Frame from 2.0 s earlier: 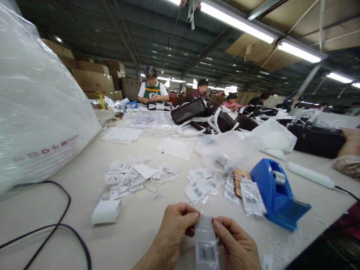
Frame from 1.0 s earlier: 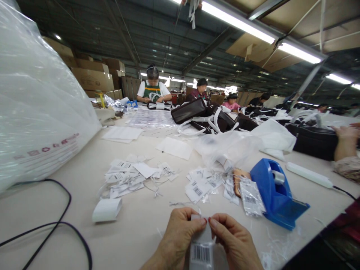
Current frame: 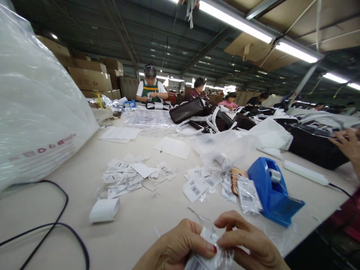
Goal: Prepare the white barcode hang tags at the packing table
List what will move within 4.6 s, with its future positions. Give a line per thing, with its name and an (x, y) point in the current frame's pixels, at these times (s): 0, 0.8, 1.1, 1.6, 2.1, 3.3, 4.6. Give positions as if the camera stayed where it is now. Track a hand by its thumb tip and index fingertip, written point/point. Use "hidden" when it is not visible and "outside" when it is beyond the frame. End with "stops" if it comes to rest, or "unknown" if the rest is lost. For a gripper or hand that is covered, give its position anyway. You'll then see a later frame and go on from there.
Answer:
white barcode hang tag in clear sleeve: (206, 255) (214, 242) (211, 242) (212, 245) (212, 244) (213, 245) (214, 246)
left hand: (214, 259)/(218, 249) (214, 230)/(211, 228) (207, 221)/(206, 224) (208, 224)/(208, 227) (208, 230)/(205, 221) (204, 230)/(206, 228) (197, 233)/(205, 232)
right hand: (225, 249)/(218, 249) (227, 228)/(230, 239) (224, 228)/(227, 236) (222, 229)/(225, 238) (222, 230)/(225, 237) (230, 237)/(231, 235) (232, 238)/(234, 235)

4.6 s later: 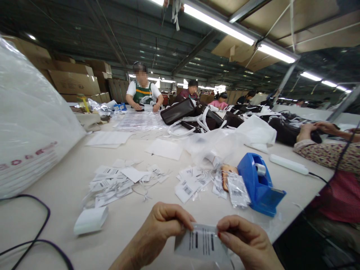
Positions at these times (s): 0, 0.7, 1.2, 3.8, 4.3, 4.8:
white barcode hang tag in clear sleeve: (201, 243) (202, 247) (199, 222) hidden hidden hidden
left hand: (186, 233)/(193, 230) (202, 239)/(201, 242) (192, 222)/(193, 232) unknown
right hand: (219, 233)/(221, 230) (211, 237)/(215, 238) (222, 226)/(220, 225) (275, 183)/(275, 186) (282, 200)/(283, 202) (273, 208)/(277, 214)

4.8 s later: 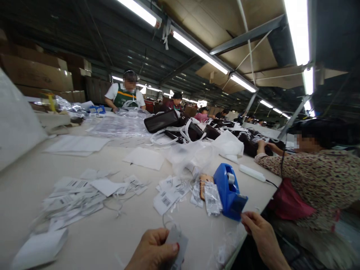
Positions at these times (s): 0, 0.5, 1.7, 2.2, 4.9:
white barcode hang tag in clear sleeve: hidden (177, 264) (176, 261) (178, 265) (172, 246)
right hand: (240, 214)/(243, 219) (201, 262)/(210, 269) (189, 257)/(197, 252) (186, 267)/(195, 255) unknown

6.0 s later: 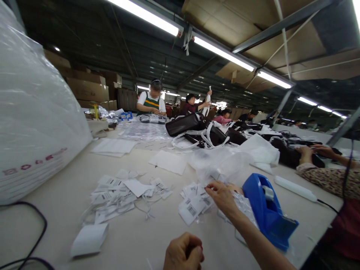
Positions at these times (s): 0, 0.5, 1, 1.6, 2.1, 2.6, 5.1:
white barcode hang tag with string: (197, 203) (194, 207) (202, 190) (195, 224) (204, 244) (205, 246) (199, 258)
right hand: (208, 187)/(207, 189) (208, 175)/(208, 180) (208, 158)/(207, 165) (210, 173)/(209, 188) (217, 177)/(216, 188) (226, 182)/(226, 177) (231, 261)/outside

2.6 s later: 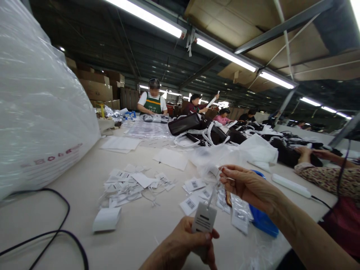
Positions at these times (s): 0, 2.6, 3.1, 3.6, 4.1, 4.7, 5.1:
white barcode hang tag with string: (204, 224) (198, 238) (195, 222) (192, 207) (163, 187) (165, 187) (164, 184)
right hand: (222, 173)/(222, 169) (225, 239)/(226, 248) unknown

